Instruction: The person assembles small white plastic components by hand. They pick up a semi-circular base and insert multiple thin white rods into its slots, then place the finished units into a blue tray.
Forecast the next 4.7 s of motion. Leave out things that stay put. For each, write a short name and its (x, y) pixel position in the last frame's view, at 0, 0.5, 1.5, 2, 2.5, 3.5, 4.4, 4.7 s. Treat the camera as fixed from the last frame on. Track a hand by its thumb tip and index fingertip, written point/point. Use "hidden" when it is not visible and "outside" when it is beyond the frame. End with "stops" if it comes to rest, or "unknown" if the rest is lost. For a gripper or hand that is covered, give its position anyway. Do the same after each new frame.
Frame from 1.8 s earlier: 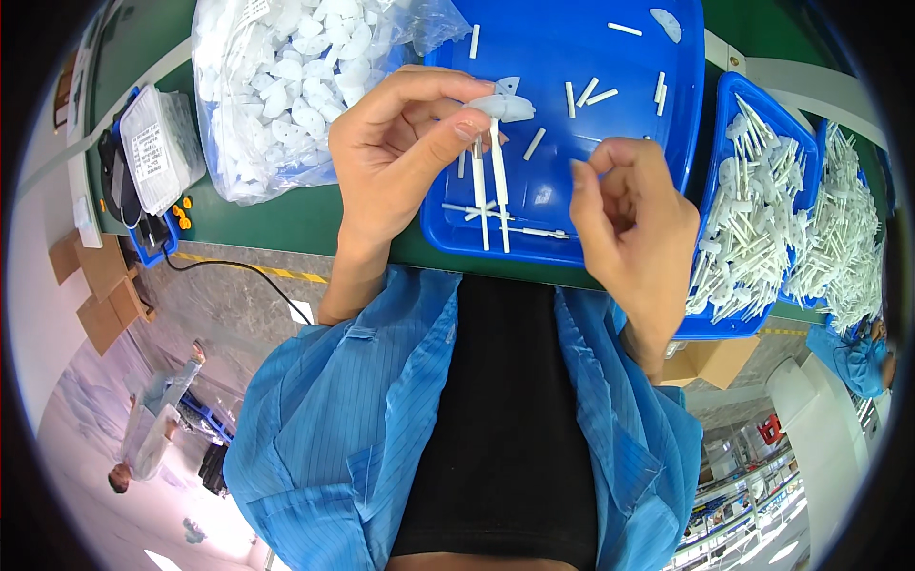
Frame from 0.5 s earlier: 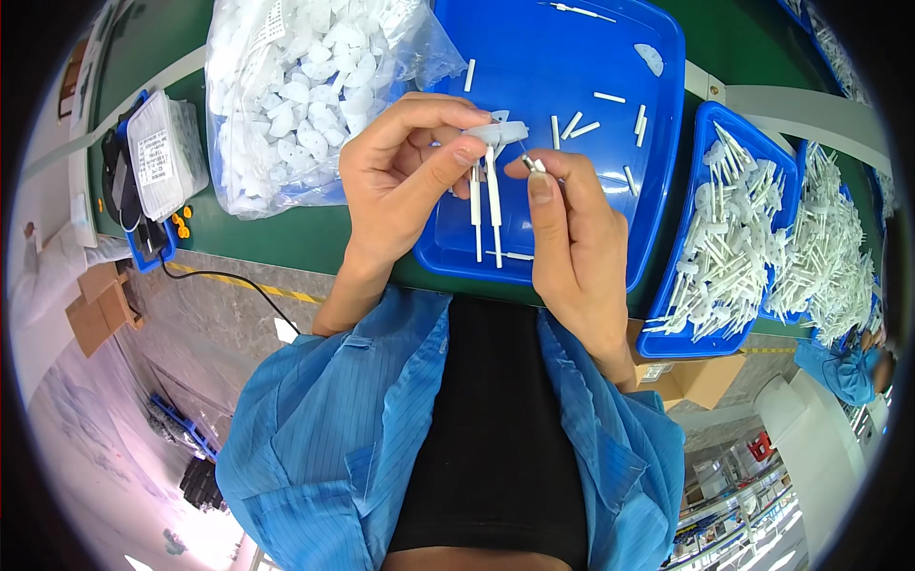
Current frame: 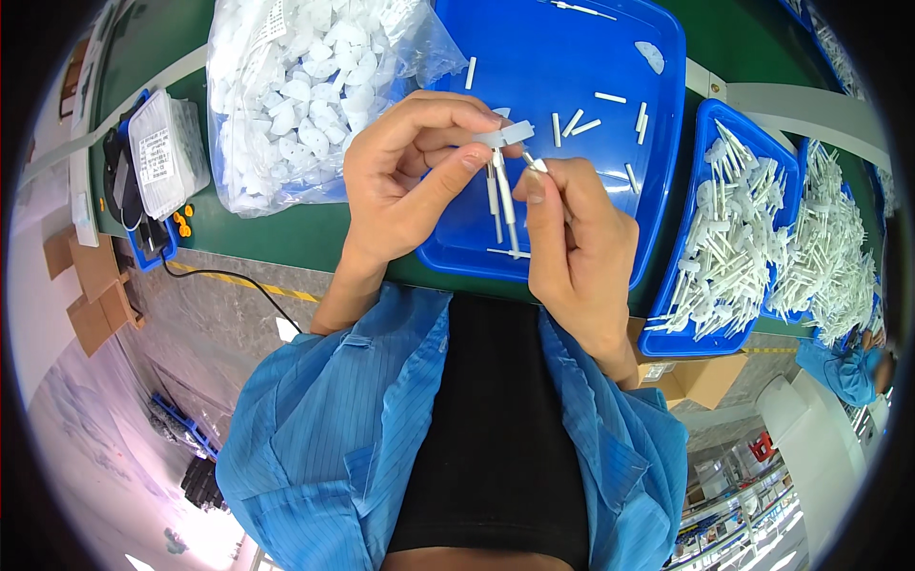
white semicircular base with rods: (505, 136) (501, 153) (512, 185) (508, 181) (522, 164) (521, 184) (505, 158) (497, 157)
thin white rod with metal pin: (538, 167) (527, 169) (527, 199) (520, 195) (538, 178) (533, 194) hidden hidden
left hand: (482, 154)/(488, 123) (492, 173)/(488, 140) (495, 208)/(491, 172) (485, 201)/(485, 168) (493, 187)/(497, 151) (507, 216)/(494, 168) (502, 172)/(494, 136) (503, 179)/(507, 130)
right hand: (527, 186)/(531, 184) (517, 185)/(524, 177) (501, 210)/(525, 193) (498, 205)/(519, 194) (516, 191)/(528, 183) (508, 197)/(525, 180) (528, 169)/(497, 144) (525, 172)/(502, 149)

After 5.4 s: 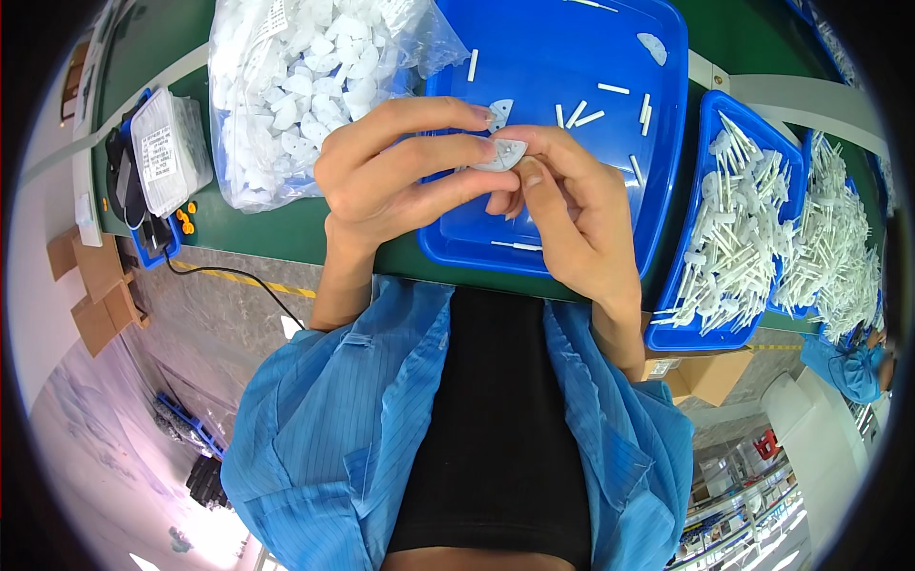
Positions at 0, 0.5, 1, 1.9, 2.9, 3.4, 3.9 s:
white semicircular base with rods: (500, 154) (501, 153) (769, 267) hidden hidden hidden hidden
white semicircular base: (499, 114) (499, 114) (499, 114) (499, 114) (499, 114) (545, 161) (550, 154)
thin white rod with metal pin: (590, 4) (590, 4) (590, 4) hidden (583, 171) (600, 183) (582, 154)
left hand: (500, 182)/(473, 139) (495, 169)/(500, 164) (503, 270)/(478, 175) (488, 252)/(466, 219) (486, 128)/(481, 99) (538, 172)/(538, 128) (533, 171)/(541, 131)
right hand: (525, 167)/(498, 143) (511, 136)/(486, 145) (793, 269)/(762, 234) (591, 28)/(607, 10) (568, 183)/(569, 164) (560, 176)/(569, 146) (569, 158)/(539, 151)

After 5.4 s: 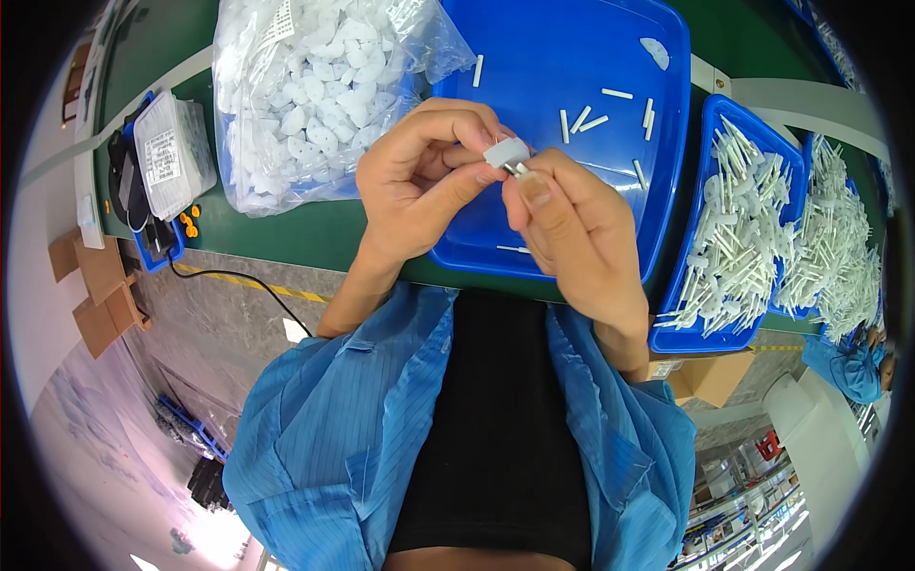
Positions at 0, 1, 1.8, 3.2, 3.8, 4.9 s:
white semicircular base: (506, 153) (506, 180) (509, 195) (462, 122) (488, 127) (522, 179)
thin white rod with metal pin: (519, 170) hidden hidden (463, 183) (490, 171) (493, 240)
thin white rod with metal pin: (515, 250) hidden hidden (492, 203) (517, 154) (521, 194)
left hand: (496, 168)/(488, 142) (519, 215)/(498, 149) (513, 228)/(494, 215) (442, 126)/(450, 101) (456, 133)/(458, 113) (502, 208)/(491, 171)
right hand: (516, 198)/(514, 202) (496, 208)/(498, 184) (505, 210)/(504, 201) (520, 218)/(514, 196) (507, 173)/(516, 166) (499, 210)/(516, 203)

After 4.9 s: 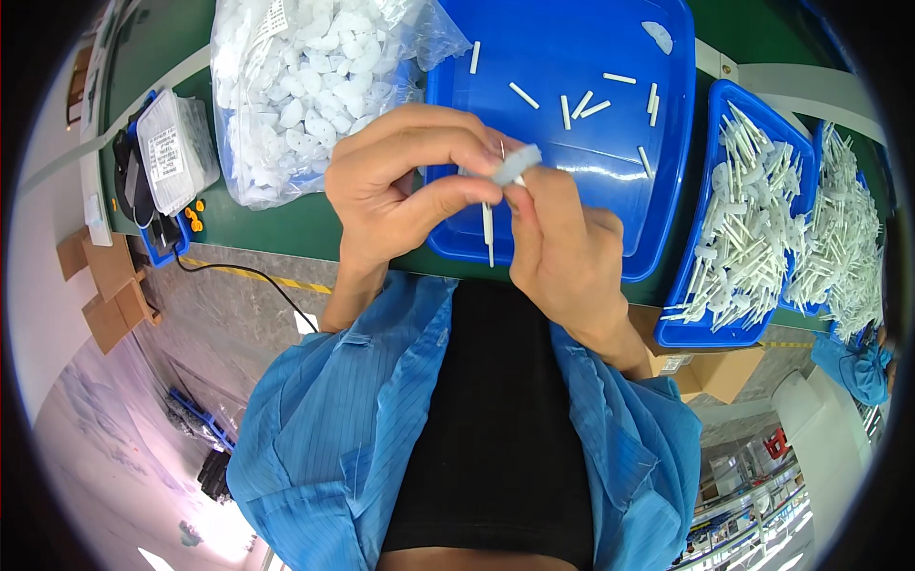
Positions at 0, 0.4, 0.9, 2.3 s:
white semicircular base: (516, 164) (505, 187) (504, 195) hidden
left hand: (497, 195)/(484, 156) (514, 214)/(525, 165) (515, 242)/(502, 175) (285, 101)/(241, 86)
right hand: (496, 198)/(512, 190) (512, 198)/(520, 182) (508, 217)/(508, 205) (472, 190)/(482, 194)

